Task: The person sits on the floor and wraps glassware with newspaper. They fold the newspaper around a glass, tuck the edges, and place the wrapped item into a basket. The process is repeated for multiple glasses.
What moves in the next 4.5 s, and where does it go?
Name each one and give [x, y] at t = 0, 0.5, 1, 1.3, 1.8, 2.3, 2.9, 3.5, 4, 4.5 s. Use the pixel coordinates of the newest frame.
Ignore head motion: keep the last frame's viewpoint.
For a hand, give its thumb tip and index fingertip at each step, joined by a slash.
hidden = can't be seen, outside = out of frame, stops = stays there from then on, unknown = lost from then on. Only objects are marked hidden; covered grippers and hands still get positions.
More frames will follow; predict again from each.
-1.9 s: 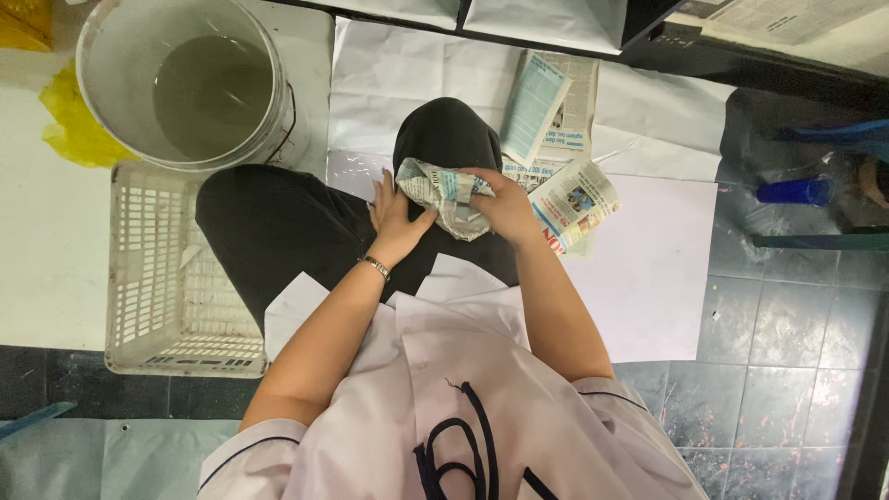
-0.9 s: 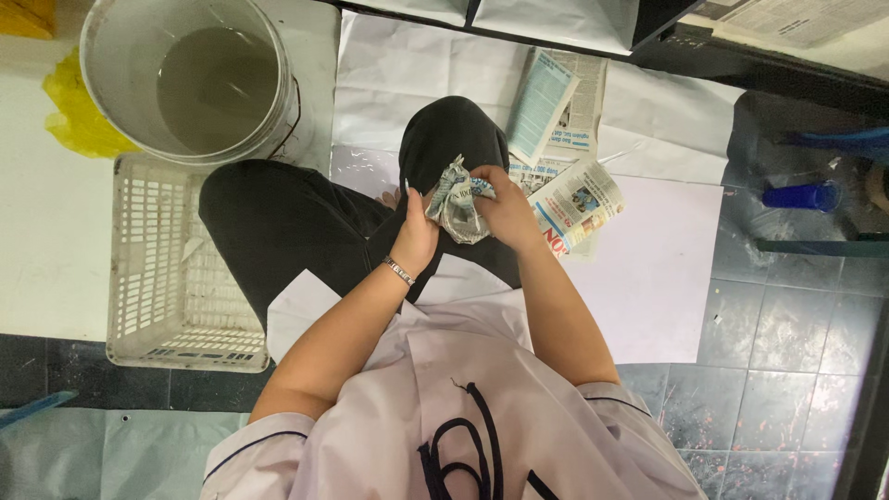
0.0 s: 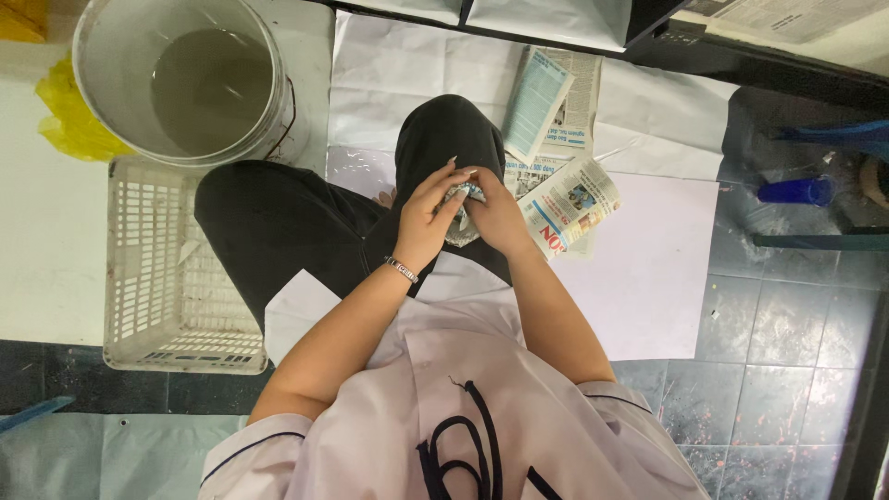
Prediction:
newspaper-wrapped glass: [463, 212] [460, 207] [453, 198] [453, 201] [460, 219] [479, 208] [460, 232] [456, 243] [455, 252] [434, 264]
left hand: [460, 195]/[464, 175] [454, 192]/[449, 160] [442, 184]/[442, 160] [436, 187]/[440, 155] [446, 186]/[447, 141] [458, 241]/[420, 149] [433, 218]/[443, 188] [440, 228]/[467, 184] [444, 322]/[478, 194] [438, 279]/[455, 203]
right hand: [466, 199]/[465, 171] [480, 201]/[474, 163] [458, 198]/[466, 167] [476, 191]/[472, 172] [454, 239]/[471, 176] [516, 210]/[515, 174] [478, 296]/[500, 197] [447, 288]/[455, 252] [455, 297]/[456, 263] [440, 260]/[427, 249]

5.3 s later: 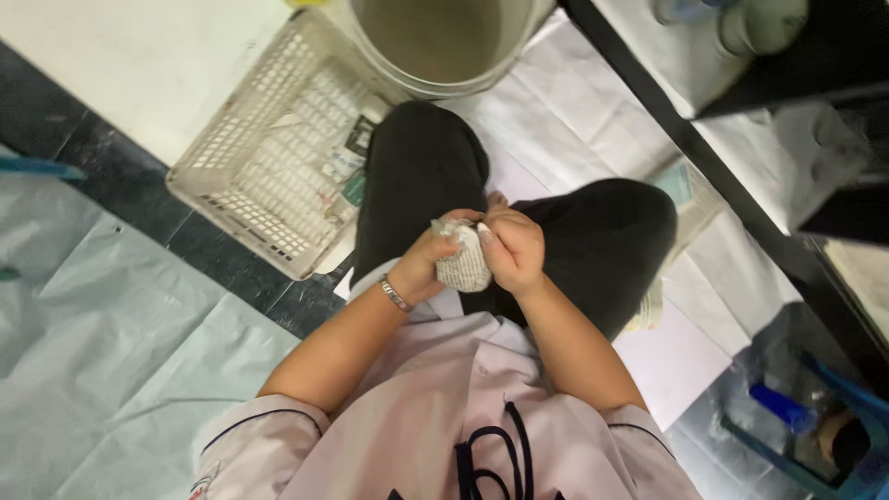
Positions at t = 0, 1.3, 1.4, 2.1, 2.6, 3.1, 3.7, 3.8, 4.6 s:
newspaper-wrapped glass: [464, 256] [302, 181] [304, 180] [309, 183] [296, 198] stops
left hand: [457, 239]/[480, 215] [327, 202]/[297, 176] [329, 200]/[298, 173] [335, 199]/[297, 184] [315, 187]/[293, 187] [315, 193]/[296, 190] [379, 169]/[358, 134] [397, 180]/[383, 141] [394, 174]/[386, 146]
right hand: [483, 231]/[488, 241] [518, 213]/[519, 206] [517, 215]/[519, 207] [499, 201]/[501, 194] [497, 195]/[497, 183] [540, 197]/[541, 183] [627, 214]/[629, 204] [657, 215]/[663, 204] outside

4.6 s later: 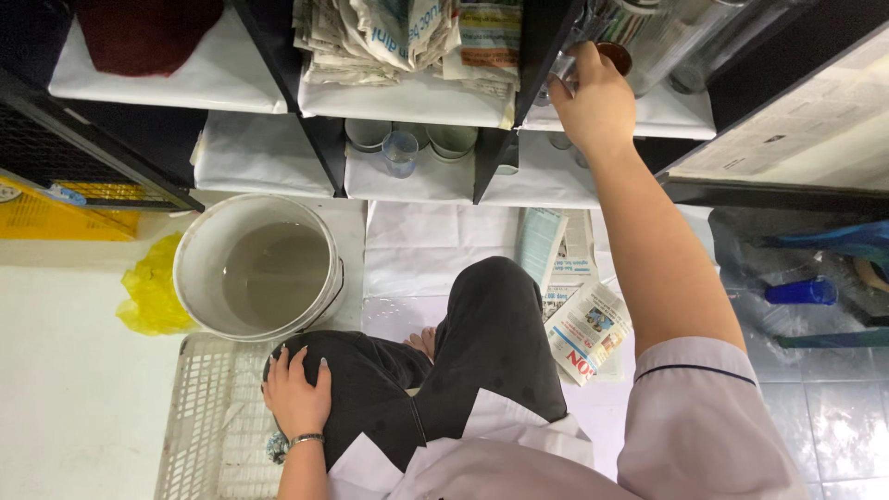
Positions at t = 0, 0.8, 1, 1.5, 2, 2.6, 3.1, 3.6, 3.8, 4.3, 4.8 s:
small clear footed glass: [560, 71] [450, 286] [404, 350] [382, 359] [387, 363] [384, 358] [385, 358] [402, 337] [439, 288] [555, 70] [547, 59]
left hand: [323, 364]/[304, 349] [415, 356]/[401, 323] [430, 366]/[420, 336] [395, 359]/[397, 343] [402, 362]/[406, 347] [401, 359]/[404, 343] [402, 359]/[403, 344] [426, 352]/[387, 323] [436, 343]/[382, 302] [421, 364]/[400, 336] [415, 360]/[405, 341]
right hand: [553, 83]/[571, 60] [455, 285]/[455, 265] [410, 359]/[388, 315] [458, 48]/outside [426, 10]/outside [421, 41]/outside [423, 136]/[442, 64] [406, 349]/[400, 315] [444, 298]/[447, 269] [549, 75]/[580, 43] [539, 72]/[598, 6]

